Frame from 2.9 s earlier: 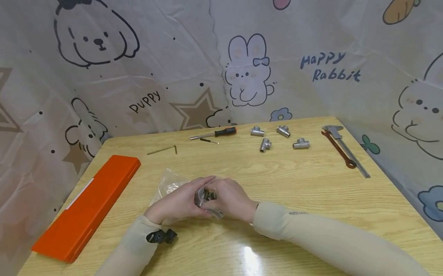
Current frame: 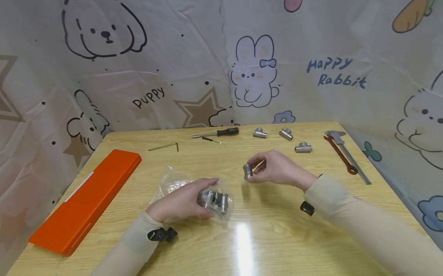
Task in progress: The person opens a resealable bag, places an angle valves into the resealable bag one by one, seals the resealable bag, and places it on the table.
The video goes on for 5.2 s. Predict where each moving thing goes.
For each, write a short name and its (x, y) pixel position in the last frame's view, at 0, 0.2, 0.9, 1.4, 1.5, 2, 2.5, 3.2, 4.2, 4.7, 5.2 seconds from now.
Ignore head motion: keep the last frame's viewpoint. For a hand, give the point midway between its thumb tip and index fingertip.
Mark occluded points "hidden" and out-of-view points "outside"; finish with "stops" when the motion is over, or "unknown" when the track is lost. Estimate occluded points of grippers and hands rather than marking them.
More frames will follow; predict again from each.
silver angle valve: (248, 171) (232, 187) (213, 197) hidden hidden hidden hidden hidden hidden hidden hidden
silver angle valve: (303, 148) (303, 148) (303, 148) (303, 148) (303, 148) (303, 148) (303, 146) (294, 145) (218, 198) (212, 198) hidden
right hand: (247, 173) (232, 188) (208, 198) (217, 194) (228, 185) (299, 145) (301, 151) (292, 151) (220, 200) (207, 204) (218, 197)

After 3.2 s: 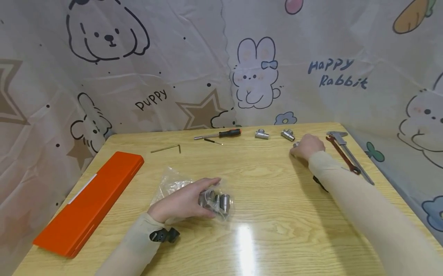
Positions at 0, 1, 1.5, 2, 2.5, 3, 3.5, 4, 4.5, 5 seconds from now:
silver angle valve: (296, 146) (221, 198) (215, 199) hidden hidden hidden hidden hidden hidden hidden
silver angle valve: (288, 135) (288, 135) (288, 135) (288, 135) hidden hidden hidden (266, 157) (235, 198) (219, 202)
right hand: (294, 152) (223, 201) (210, 205) (221, 198) (282, 141) (284, 136) (288, 137) (268, 160) (238, 200) (220, 203)

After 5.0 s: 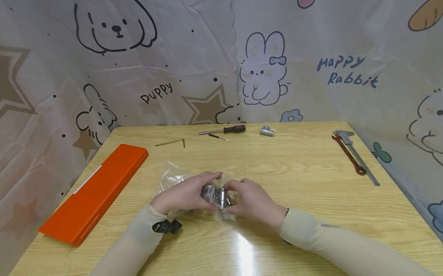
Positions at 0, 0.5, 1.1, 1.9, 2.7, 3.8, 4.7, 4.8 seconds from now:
silver angle valve: (267, 132) (267, 132) (267, 132) hidden (260, 139) (216, 194) hidden hidden
right hand: (224, 199) (214, 200) (257, 154) (261, 133) (259, 142) (213, 197) (226, 193) (232, 200)

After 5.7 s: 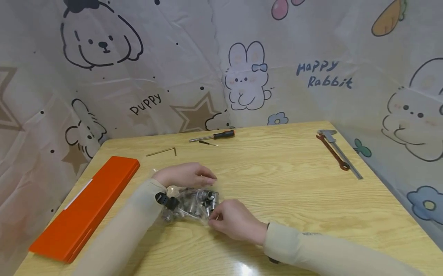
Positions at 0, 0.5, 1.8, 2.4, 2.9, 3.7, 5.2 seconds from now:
clear resealable plastic bag: (188, 201) (196, 199) (241, 172) (242, 172) (244, 174) (245, 175) (242, 183)
left hand: (215, 180) (210, 168) (210, 144) (209, 148) (210, 151) (215, 153) (220, 162)
right hand: (209, 222) (224, 208) (270, 138) (270, 143) (276, 146) (267, 149) (225, 161)

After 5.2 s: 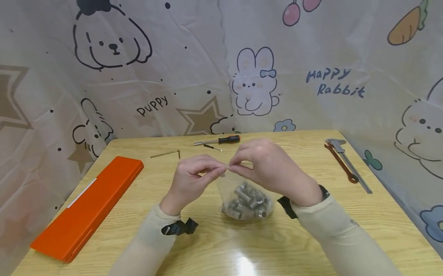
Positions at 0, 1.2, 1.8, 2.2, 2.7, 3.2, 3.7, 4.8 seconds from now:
right hand: (230, 169) (239, 168) (246, 167) (250, 166) (253, 166) (259, 165) (263, 165) (289, 162)

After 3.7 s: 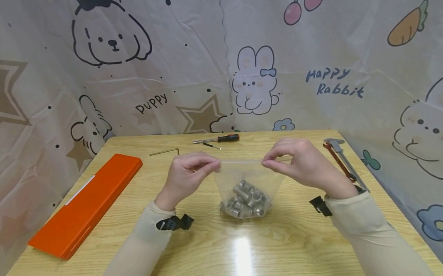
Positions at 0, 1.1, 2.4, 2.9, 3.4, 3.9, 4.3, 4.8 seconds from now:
clear resealable plastic bag: (246, 189) (252, 188) (257, 201) (252, 185) (250, 183) (249, 183) (249, 174) (250, 172)
left hand: (219, 165) (221, 165) (231, 181) (233, 158) (233, 157) (232, 173) (232, 164) (229, 170)
right hand: (263, 164) (289, 161) (289, 186) (274, 161) (269, 159) (266, 173) stops

